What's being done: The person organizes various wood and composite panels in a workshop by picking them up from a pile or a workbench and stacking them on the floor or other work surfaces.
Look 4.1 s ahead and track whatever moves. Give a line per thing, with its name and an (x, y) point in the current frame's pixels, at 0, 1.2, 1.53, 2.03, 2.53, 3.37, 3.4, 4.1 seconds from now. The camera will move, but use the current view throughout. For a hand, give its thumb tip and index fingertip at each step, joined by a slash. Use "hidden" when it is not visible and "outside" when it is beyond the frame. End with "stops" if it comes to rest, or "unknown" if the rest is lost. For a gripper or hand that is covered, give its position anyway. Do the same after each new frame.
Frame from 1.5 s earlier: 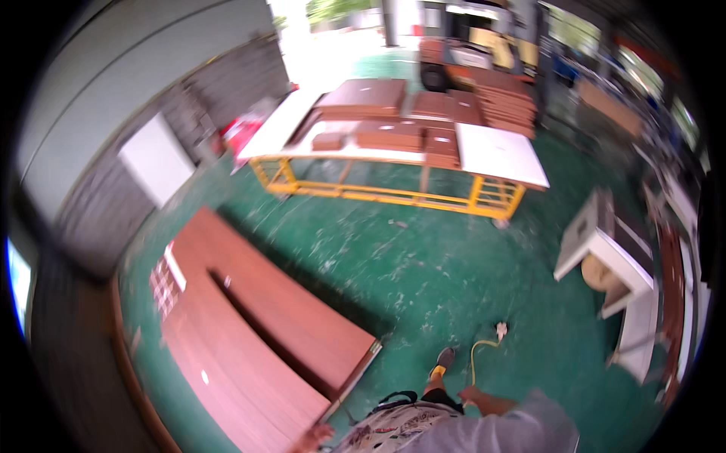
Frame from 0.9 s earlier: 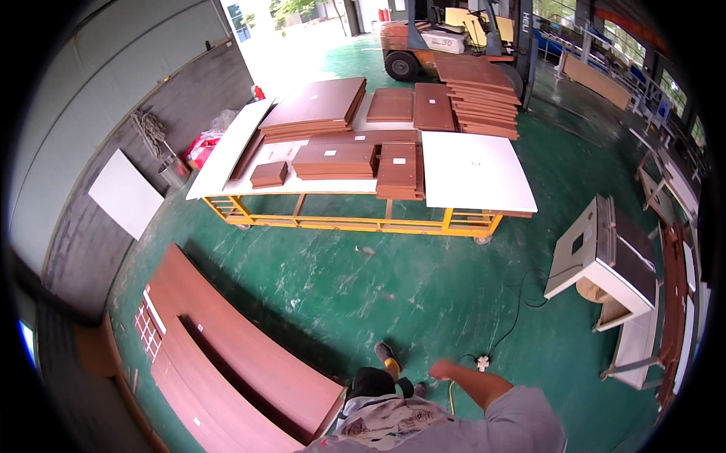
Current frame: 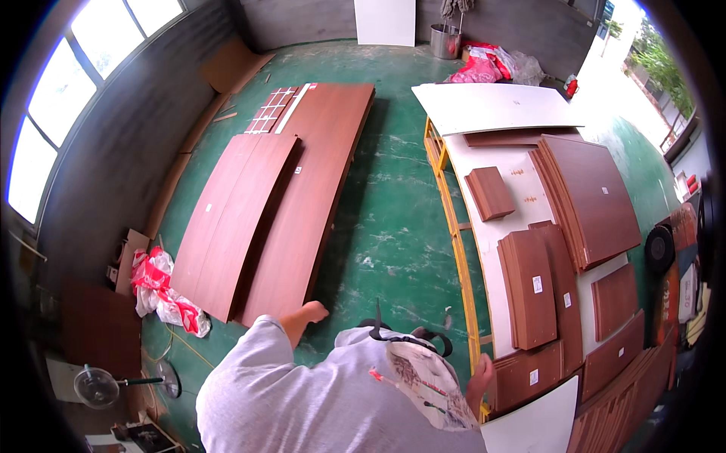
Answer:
stack of large brown wood panels: (590, 198) (590, 198) (590, 198) (595, 200) (595, 215) (595, 224) (596, 224) (554, 215)
left hand: (326, 320)/(321, 317) (539, 145)/(537, 142) (558, 149)/(553, 135) (562, 150)/(556, 141) (565, 159)/(553, 150) (561, 160)/(547, 164) (562, 160)/(547, 164) (492, 150)/(477, 158)
right hand: (486, 360)/(486, 354) (596, 306)/(598, 314) (603, 286)/(599, 301) (603, 281)/(593, 287) (610, 292)/(601, 295) (604, 303)/(593, 319) (602, 303)/(590, 318) (531, 347)/(523, 342)

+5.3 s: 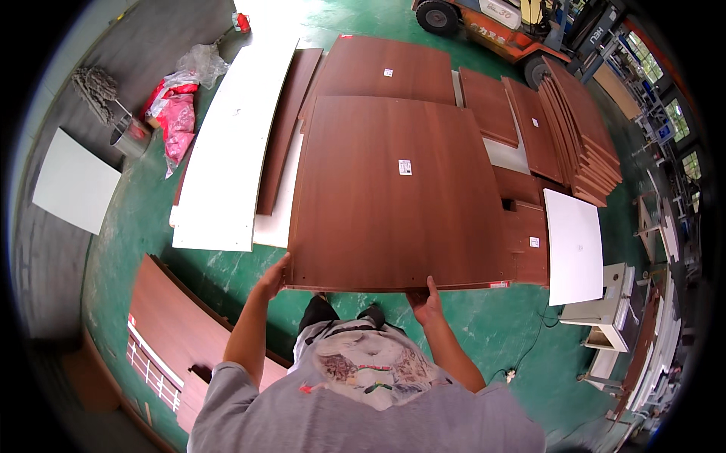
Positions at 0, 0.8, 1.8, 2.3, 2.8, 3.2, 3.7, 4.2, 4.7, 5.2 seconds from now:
stack of large brown wood panels: (395, 190) (406, 191) (441, 213) (455, 211) (487, 235) (552, 293) (600, 359) (616, 371) (625, 346) (629, 338)
left hand: (290, 254)/(302, 261) (332, 219)/(345, 231) (361, 133)/(346, 137) unknown
right hand: (433, 277)/(425, 276) (421, 306)/(418, 309) (456, 338)/(445, 344) (500, 298)/(479, 312) (507, 339)/(483, 344) (533, 392)/(515, 387) (562, 435)/(547, 429) (568, 436)/(556, 432) (597, 405)/(584, 406) (610, 393)/(597, 397)

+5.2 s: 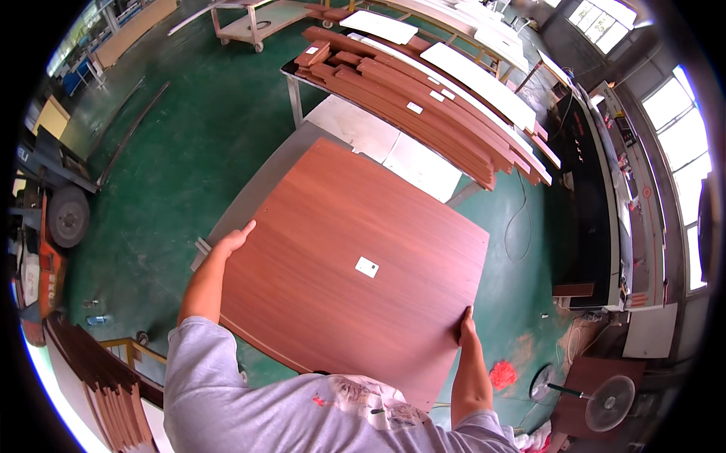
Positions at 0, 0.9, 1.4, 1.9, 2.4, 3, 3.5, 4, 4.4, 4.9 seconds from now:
stack of large brown wood panels: (357, 266) (356, 246) (358, 239) (363, 241) (355, 248) (356, 248) (359, 256) (357, 280) (362, 291) (357, 295)
left hand: (259, 220)/(246, 226) (291, 333)/(293, 348) (383, 343)/(376, 344) (393, 342)/(377, 347) (345, 339)/(341, 346) (339, 341)/(343, 342) (337, 342)/(343, 343) (384, 359)/(378, 355) (397, 357)/(392, 358) (387, 362)/(389, 358)
right hand: (474, 303)/(467, 317) (467, 279)/(458, 288) (468, 264)/(453, 267) (470, 236)/(475, 221) (403, 161)/(408, 160) (409, 155)/(416, 158) (416, 159)/(421, 160) (313, 252)/(312, 224) (306, 264)/(304, 236) (309, 266)/(306, 239)

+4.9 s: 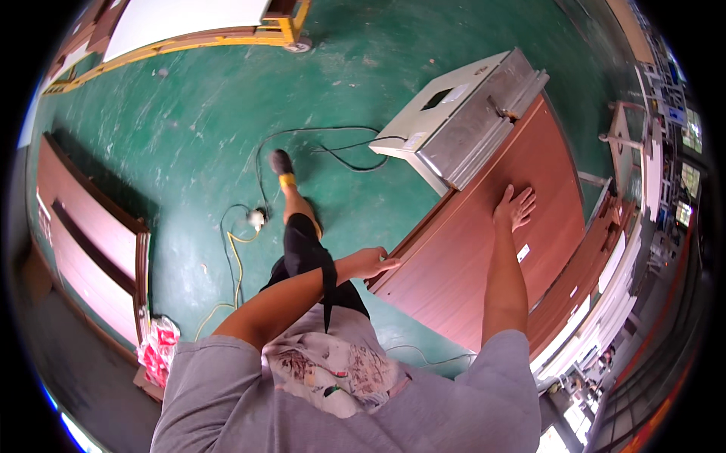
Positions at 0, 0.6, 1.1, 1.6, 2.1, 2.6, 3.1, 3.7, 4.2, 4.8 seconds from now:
stack of large brown wood panels: (490, 238) (493, 231) (499, 219) (503, 188) (513, 190) (524, 191) (490, 175) (457, 205) (435, 225) (395, 256)
beige strapping machine with metal top: (471, 122) (471, 122) (487, 106) (497, 80) (496, 70) (506, 64) (515, 55) (479, 88) (431, 117) (336, 191)
left hand: (402, 264)/(386, 257) (432, 140)/(412, 124) (448, 105)/(442, 104) (474, 69)/(463, 64) (466, 63)/(455, 60) (450, 54)/(438, 59) (476, 56)/(456, 32) (442, 105)/(437, 76) (391, 154)/(374, 124) (294, 220)/(268, 197)
right hand: (513, 186)/(534, 189) (509, 185)/(526, 176) (515, 164)/(534, 157) (528, 130)/(546, 130) unknown

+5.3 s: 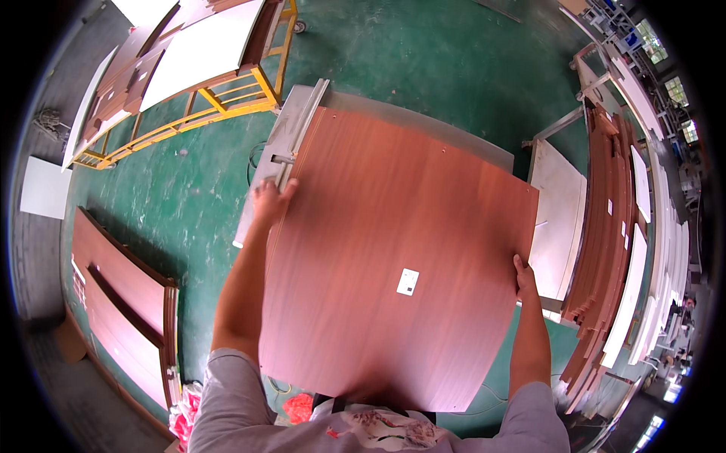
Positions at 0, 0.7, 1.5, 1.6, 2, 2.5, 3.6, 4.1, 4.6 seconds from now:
stack of large brown wood panels: (395, 255) (419, 267) (421, 258) (424, 259) (394, 280) (375, 270) (416, 282) (415, 265) (394, 262)
white plastic packing strap: hidden (507, 232) (484, 231) (500, 235) (467, 270) (494, 257) (494, 257) (494, 257) (542, 220)
left hand: (298, 188)/(272, 180) (480, 215)/(476, 184) (483, 214)/(478, 183) (485, 214)/(481, 183) (519, 168)/(516, 147) (512, 152)/(510, 144) (511, 167)/(507, 160) (495, 184)/(492, 158) (426, 201)/(426, 172)
right hand: (522, 253)/(523, 253) (503, 231)/(498, 221) (534, 238)/(529, 246) (543, 246)/(536, 255) (521, 299)/(508, 301) (461, 399)/(451, 395) (450, 401)/(439, 403) (495, 322)/(477, 318) (564, 212)/(558, 200)

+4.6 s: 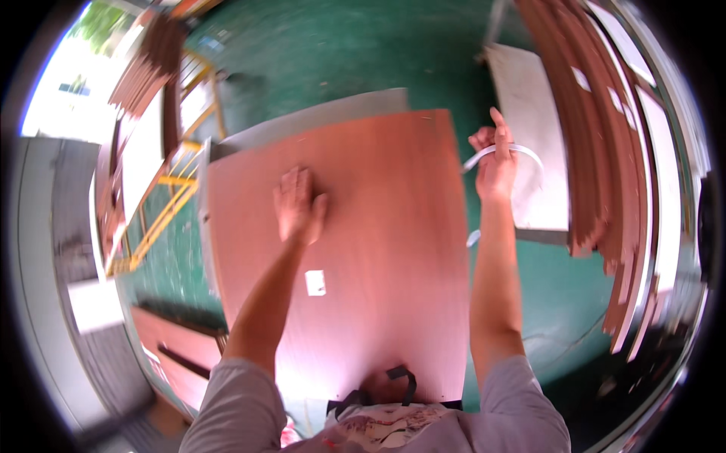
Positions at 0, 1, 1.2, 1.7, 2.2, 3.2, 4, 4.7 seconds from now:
stack of large brown wood panels: (346, 260) (334, 260) (334, 260) (334, 260) (334, 260) (371, 254) (361, 235) (364, 227)
white plastic packing strap: (508, 147) (299, 186) (267, 194) (267, 152) (293, 152) (343, 179) (334, 165) (334, 165)
left hand: (326, 197)/(310, 172) (189, 225)/(191, 224) (173, 233)/(174, 231) (211, 208)/(214, 202) (232, 205)/(235, 200) (260, 354)/(272, 352) (265, 343)/(270, 348) (273, 354)/(290, 351)
right hand: (498, 129)/(484, 117) (350, 164)/(352, 142) (351, 164)/(351, 141) (353, 164)/(355, 141) (351, 167)/(353, 141) (350, 176)/(361, 149) (478, 359)/(486, 352) (487, 362)/(476, 357)

